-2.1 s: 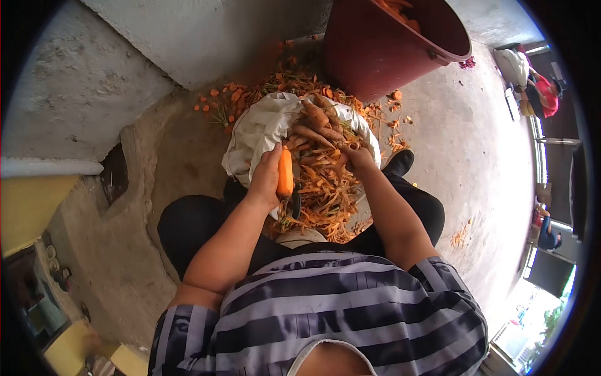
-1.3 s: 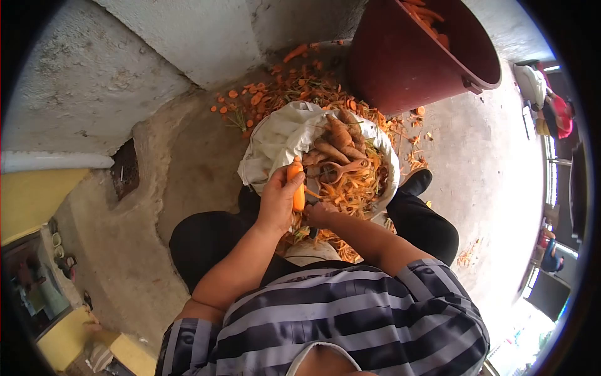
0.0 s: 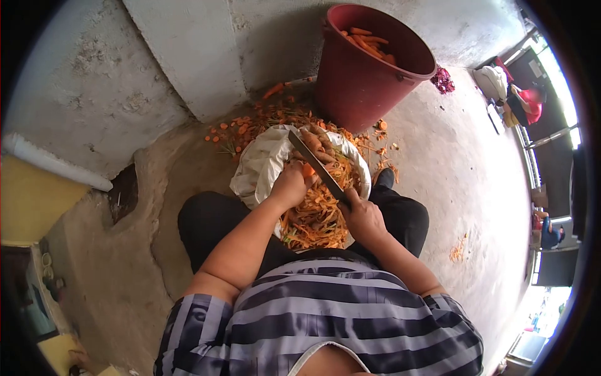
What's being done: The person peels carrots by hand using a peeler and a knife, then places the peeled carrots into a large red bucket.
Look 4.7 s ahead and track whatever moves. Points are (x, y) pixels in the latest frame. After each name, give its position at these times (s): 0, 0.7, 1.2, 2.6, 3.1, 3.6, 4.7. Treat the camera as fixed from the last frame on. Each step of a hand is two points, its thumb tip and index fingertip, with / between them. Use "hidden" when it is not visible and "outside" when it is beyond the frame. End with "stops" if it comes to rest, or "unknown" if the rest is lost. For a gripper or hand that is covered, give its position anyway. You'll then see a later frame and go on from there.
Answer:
peeled orange carrot: (308, 171) (301, 176) (312, 170) (319, 166) (319, 174) (318, 194) hidden
large knife with black handle: (323, 173) (331, 166) (324, 147) (340, 147) (337, 160) (339, 174) (348, 194)
left hand: (312, 177)/(301, 170) (304, 155)/(304, 161) (315, 155)/(321, 156) (324, 175)/(319, 161) (324, 177)/(321, 169) (324, 172)/(324, 180) (295, 166)/(294, 162)
right hand: (342, 206)/(350, 199) (335, 180)/(334, 174) (317, 189)/(335, 170) (326, 173)/(346, 163) (330, 174)/(332, 179) (331, 189)/(330, 177) (343, 183)/(342, 194)

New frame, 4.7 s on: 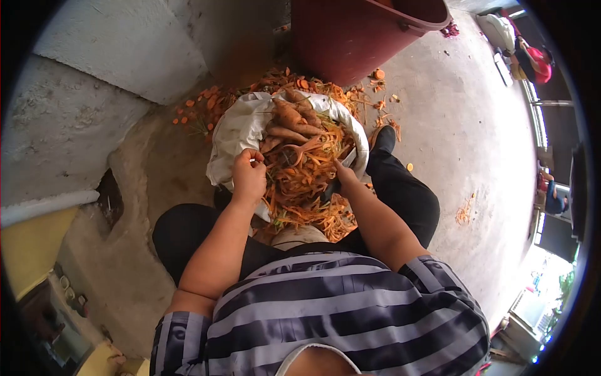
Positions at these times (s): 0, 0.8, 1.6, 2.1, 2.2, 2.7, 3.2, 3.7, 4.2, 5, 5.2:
large knife with black handle: (340, 174) (327, 184) stops
orange Y-shaped peeler: (305, 148) (302, 153) (349, 145) (330, 194) (302, 206) (297, 207) (307, 218) (311, 243) (322, 222) (318, 213) (350, 172)
thick tapered carrot: (287, 115) (287, 115) (281, 113) (279, 190) (286, 198) (280, 204) (292, 230) (293, 232) (301, 244) (302, 235) (293, 226)
left hand: (263, 166)/(262, 161) (268, 154)/(261, 148) (268, 113)/(275, 108) (263, 185)/(292, 184) (266, 188)/(289, 184) (260, 195)/(282, 193) (281, 223)/(297, 226) (287, 228)/(309, 230) (308, 239)/(321, 235) (303, 233)/(319, 228) (292, 227)/(311, 226)
right hand: (334, 161)/(333, 171) (319, 159)/(318, 150) (364, 161)/(366, 149) (367, 182)/(369, 180) (321, 196)/(327, 194) (311, 186)/(314, 186) (319, 196)/(323, 195) (344, 228)/(343, 232) (350, 211)/(352, 207) (344, 198)/(343, 195) (390, 160)/(387, 166)

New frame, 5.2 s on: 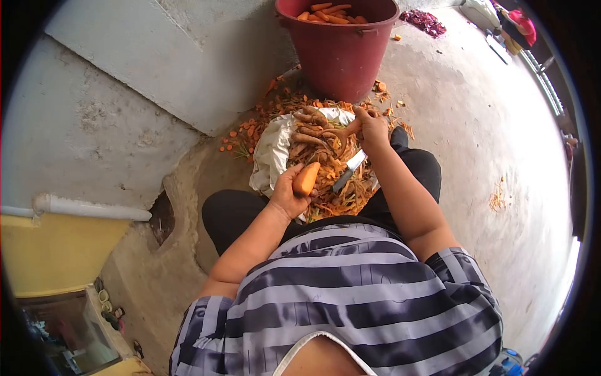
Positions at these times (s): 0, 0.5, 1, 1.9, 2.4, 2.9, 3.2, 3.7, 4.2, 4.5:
orange Y-shaped peeler: (342, 134) (346, 132) (334, 149) (328, 164) (321, 174) (348, 142) (333, 149) (340, 136) (327, 168) (341, 142)
thick tapered carrot: (306, 179) (313, 183) (311, 184) (314, 184) (313, 186) (314, 184) (315, 183) (312, 182) (319, 182) (320, 181)
left hand: (299, 165)/(314, 165) (307, 167)/(322, 170) (306, 167)/(322, 171) (309, 165)/(323, 167) (309, 168)/(321, 171) (312, 169)/(325, 171) (313, 169)/(325, 172) (307, 168)/(320, 171) (314, 164)/(325, 164) (312, 167)/(325, 166)
right hand: (356, 108)/(357, 114) (360, 108)/(361, 111) (341, 121)/(343, 126) (330, 128)/(332, 135) (321, 141)/(316, 134) (358, 117)/(359, 121) (340, 122)/(343, 125) (353, 111)/(356, 117) (327, 130)/(332, 136) (350, 114)/(351, 121)

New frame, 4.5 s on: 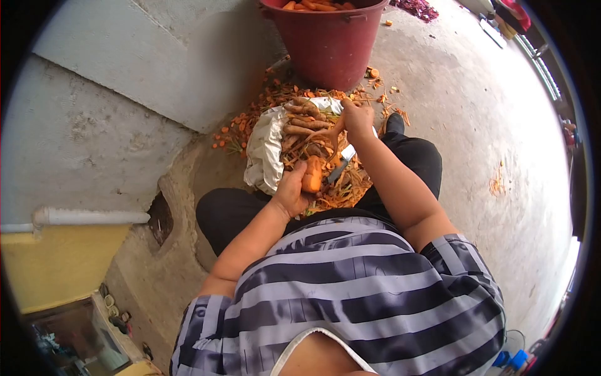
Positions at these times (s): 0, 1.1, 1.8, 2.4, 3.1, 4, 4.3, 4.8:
orange Y-shaped peeler: (332, 134) (330, 136) (325, 145) (326, 150) (321, 162) (321, 157) (326, 140) (322, 154)
right hand: (339, 104)/(341, 111) (339, 101)/(341, 108) (329, 110)/(333, 117) (329, 111)/(333, 119) (318, 119)/(320, 125) (321, 114)/(323, 123) (331, 103)/(333, 111) (318, 115)/(322, 121)

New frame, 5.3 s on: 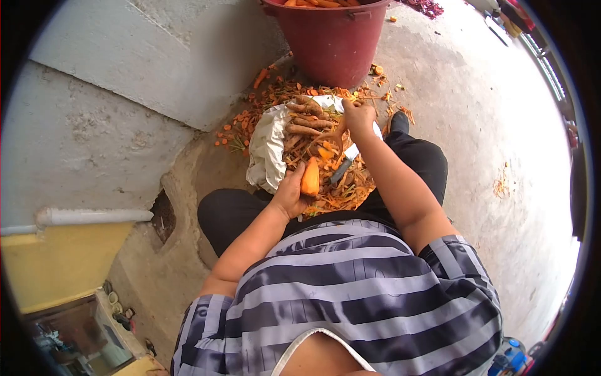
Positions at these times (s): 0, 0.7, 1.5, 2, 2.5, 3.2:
large knife with black handle: (347, 164) (347, 164) (347, 164) (347, 159) (352, 148) (322, 131)
orange Y-shaped peeler: (335, 136) (334, 138) (325, 138) (309, 117) stops
thick tapered carrot: (311, 178) (313, 174) (299, 155) (294, 148) (299, 144) (306, 148)
left hand: (300, 162)/(316, 166) (319, 183)/(316, 168) (304, 164)/(296, 153) (302, 152)/(297, 148) (307, 147)/(300, 142) (312, 157)/(307, 142)
right hand: (343, 102)/(346, 109) (341, 100)/(344, 108) (324, 109)/(326, 118) (336, 164)/(344, 167) (345, 148)/(345, 149) (320, 148)/(328, 145)

